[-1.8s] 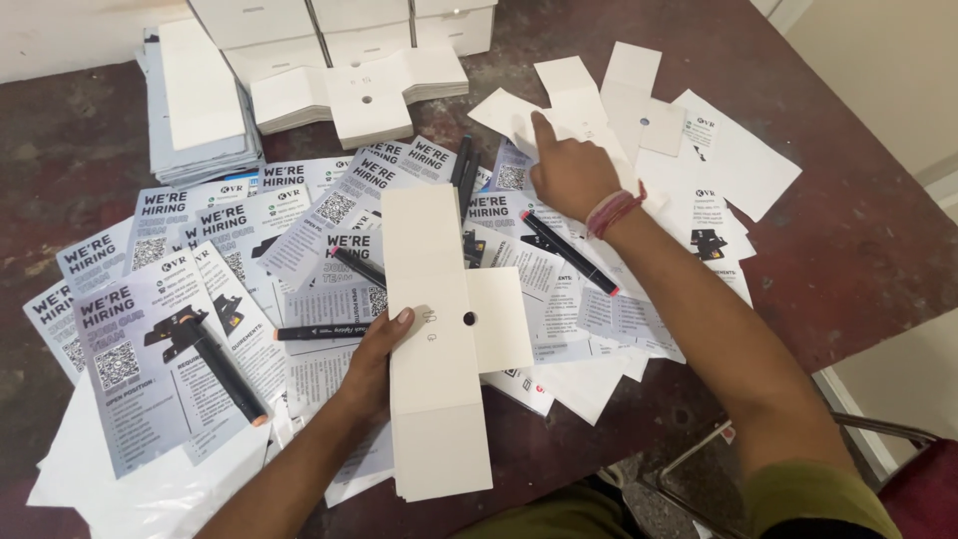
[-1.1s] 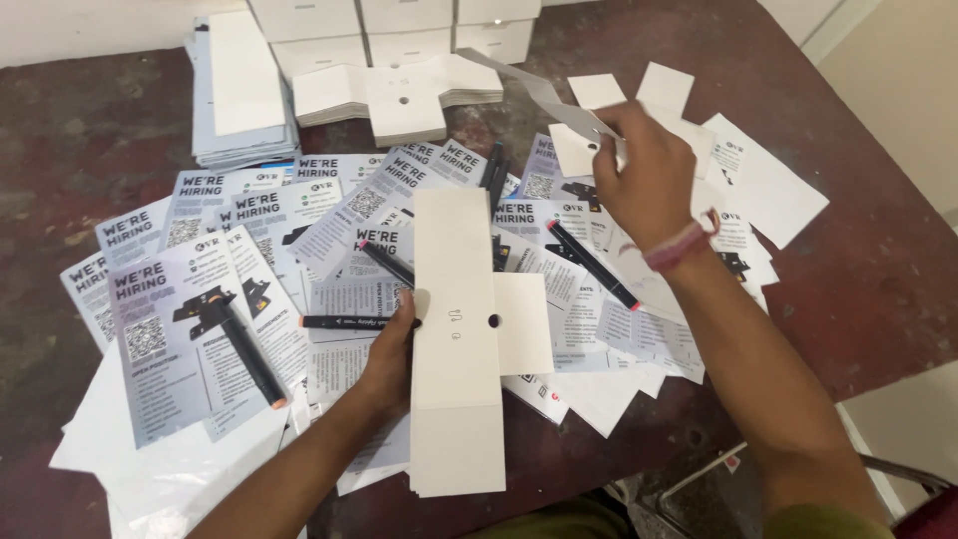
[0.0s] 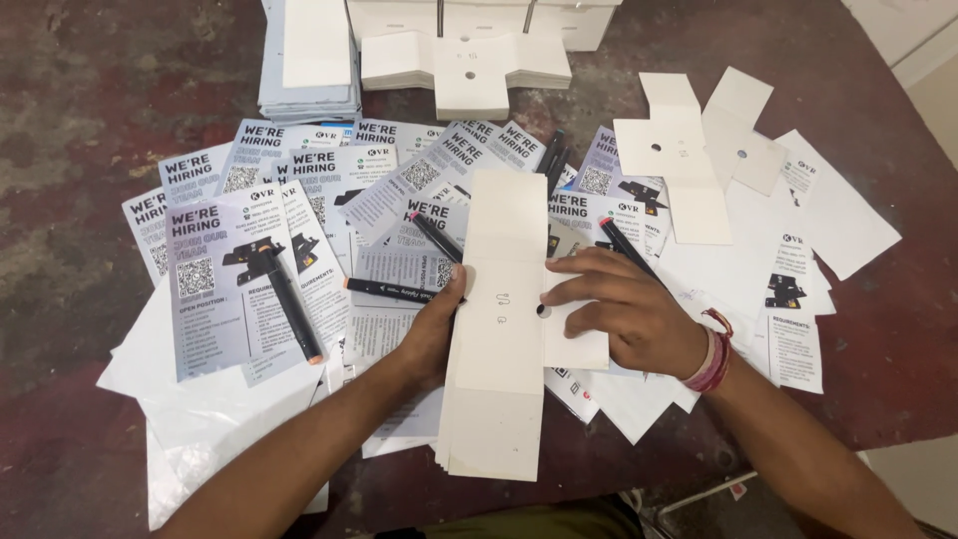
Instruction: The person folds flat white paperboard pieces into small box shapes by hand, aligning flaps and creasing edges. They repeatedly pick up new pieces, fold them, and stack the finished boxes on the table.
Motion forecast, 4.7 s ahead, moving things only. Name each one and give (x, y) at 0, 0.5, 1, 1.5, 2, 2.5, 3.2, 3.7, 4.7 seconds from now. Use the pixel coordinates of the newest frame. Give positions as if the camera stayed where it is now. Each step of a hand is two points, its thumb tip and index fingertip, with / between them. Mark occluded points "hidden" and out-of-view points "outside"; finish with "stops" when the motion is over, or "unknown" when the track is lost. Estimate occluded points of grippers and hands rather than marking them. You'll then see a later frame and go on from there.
white T-shaped paperboard cutout: (680, 153) (680, 153) (680, 153) (680, 153) (693, 125) (681, 124) (546, 274) (503, 317) (510, 310)
left hand: (460, 265)/(511, 282) (480, 286)/(508, 281) (483, 286)/(518, 289) (477, 282)/(506, 285) (472, 284)/(503, 291) (472, 281)/(502, 286) (460, 266)/(510, 282) (461, 266)/(506, 280) (472, 281)/(508, 289)
right hand: (597, 310)/(584, 330) (616, 317)/(576, 325) (547, 369)/(564, 314) (595, 239)/(609, 198) (612, 165)/(669, 133) (646, 163)/(659, 141) (581, 285)/(613, 260) (576, 310)/(583, 315) (621, 273)/(592, 257)

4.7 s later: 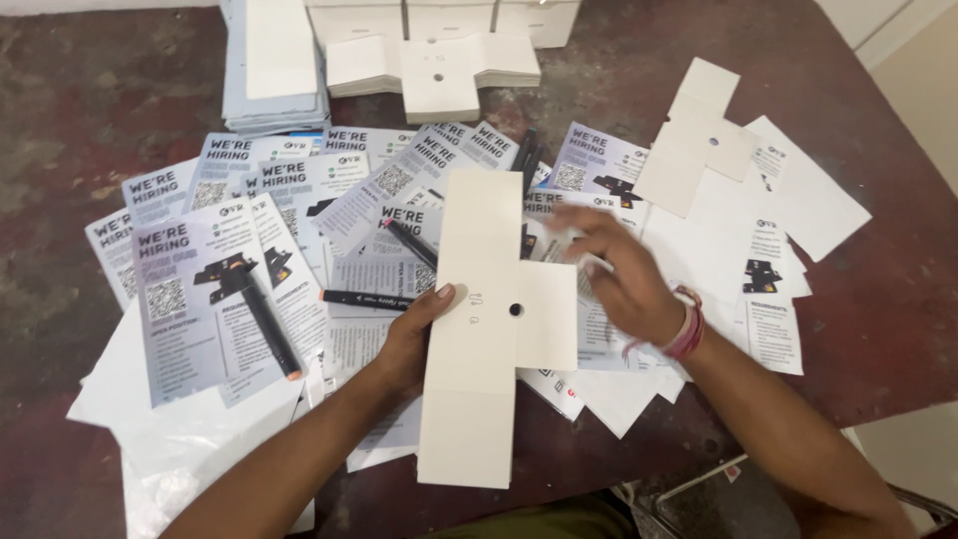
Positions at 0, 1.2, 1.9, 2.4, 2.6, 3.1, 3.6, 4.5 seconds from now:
stack of white paperboard cutouts: (479, 323) (479, 319) (473, 319) (487, 326) (488, 326) (484, 323) (480, 330) (482, 376)
white T-shaped paperboard cutout: (695, 138) (754, 79) (538, 356) (501, 317) (498, 317) (523, 316) (487, 323) hidden
left hand: (449, 288)/(487, 292) (449, 288)/(487, 294) (455, 286)/(494, 288) (445, 282)/(491, 294) (446, 284)/(492, 295) (449, 286)/(498, 293) (450, 295)/(489, 292) (354, 367)/(439, 329)
right hand: (597, 271)/(567, 257) (785, 123)/(818, 77) (548, 190)/(547, 144) (506, 179)/(498, 150) (499, 180)/(494, 151) (535, 144)/(529, 129) (496, 182)/(487, 155) (608, 309)/(596, 267)

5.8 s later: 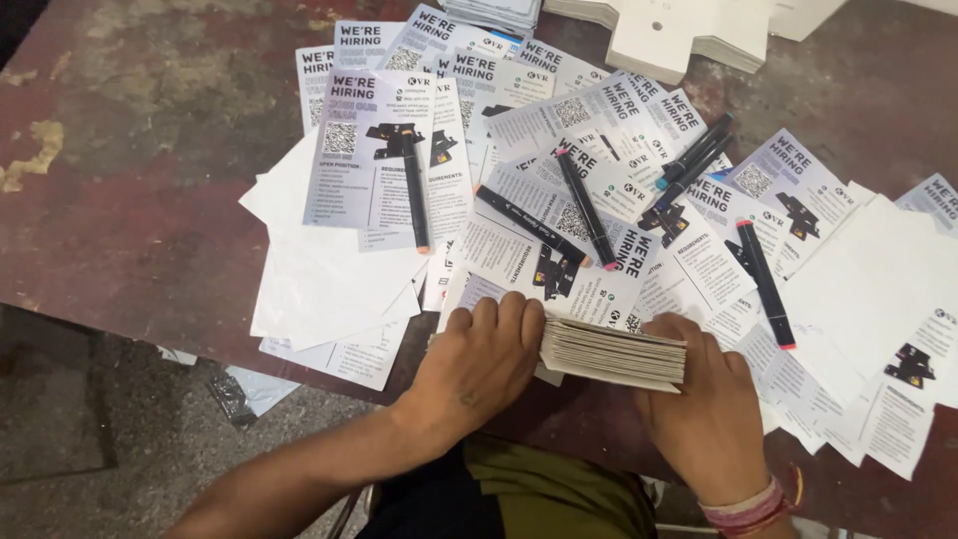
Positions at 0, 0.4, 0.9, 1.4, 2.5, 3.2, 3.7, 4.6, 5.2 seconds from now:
stack of white paperboard cutouts: (599, 347) (596, 346) (599, 338) (609, 333) (644, 388) (620, 379) (614, 363) (605, 361) (601, 348)
left hand: (523, 340)/(508, 330) (500, 331)/(496, 313) (488, 336)/(489, 323) (502, 328)/(528, 276) (533, 372)/(530, 328) (500, 327)/(511, 289) (487, 344)/(523, 305) (520, 339)/(515, 323) (569, 370)/(568, 292)
right hand: (644, 377)/(649, 341) (654, 380)/(650, 325) (657, 360)/(680, 330) (666, 353)/(670, 291) (733, 388)/(784, 360) (721, 383)/(736, 352) (704, 387)/(688, 337) (668, 390)/(654, 346) (645, 377)/(650, 328)

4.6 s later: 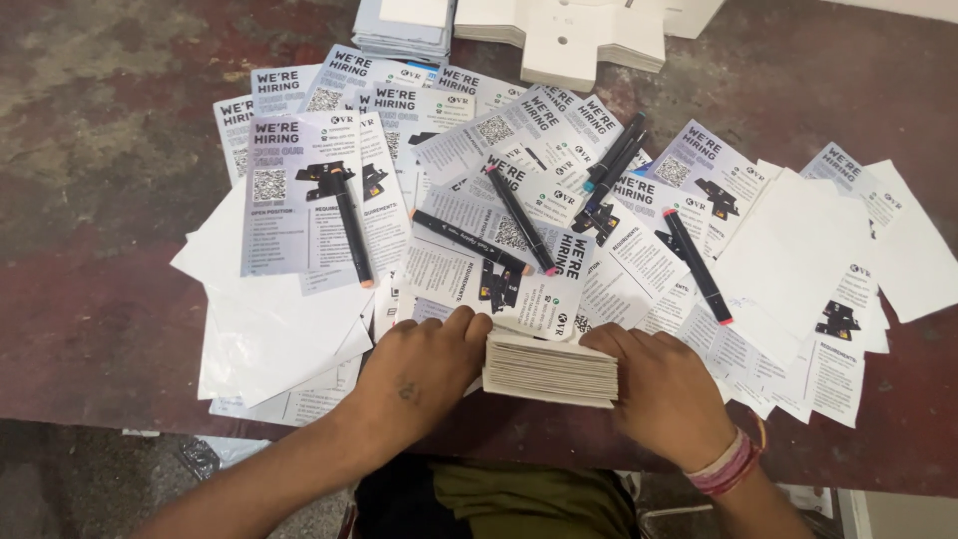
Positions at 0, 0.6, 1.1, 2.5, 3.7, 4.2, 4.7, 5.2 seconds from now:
stack of white paperboard cutouts: (548, 367) (536, 354) (536, 352) (543, 361) (594, 12) outside outside outside
left hand: (467, 359)/(458, 344) (509, 380)/(496, 307) (481, 356)/(495, 326) (446, 369)/(445, 347) (517, 29)/outside outside outside outside
right hand: (610, 385)/(590, 345) (583, 375)/(577, 329) (574, 367)/(563, 322) (624, 385)/(605, 341) (662, 18)/outside outside (607, 14)/outside (611, 20)/outside

